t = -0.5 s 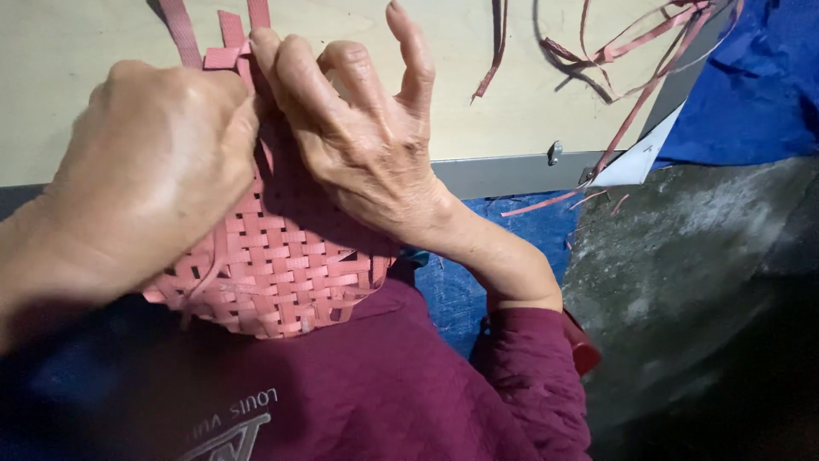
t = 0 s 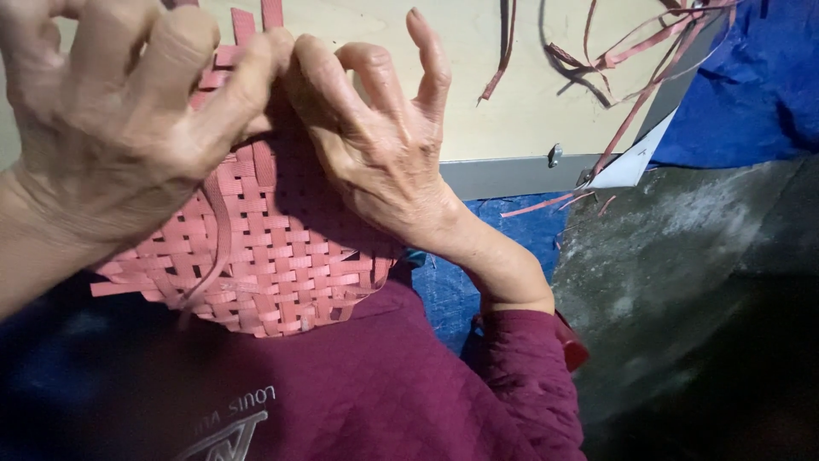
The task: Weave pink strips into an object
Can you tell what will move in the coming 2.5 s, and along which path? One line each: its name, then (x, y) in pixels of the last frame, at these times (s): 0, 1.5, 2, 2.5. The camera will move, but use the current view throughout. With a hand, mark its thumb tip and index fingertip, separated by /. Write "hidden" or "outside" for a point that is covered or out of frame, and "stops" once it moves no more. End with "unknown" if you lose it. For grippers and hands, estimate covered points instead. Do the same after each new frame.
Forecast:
pink woven basket: (262, 218) (244, 209) (252, 224) (238, 218)
pink weaving strip: (261, 143) hidden hidden (259, 127)
left hand: (279, 49)/(261, 30) (232, 108)/(223, 109) (228, 131)/(239, 148) (229, 102)/(237, 87)

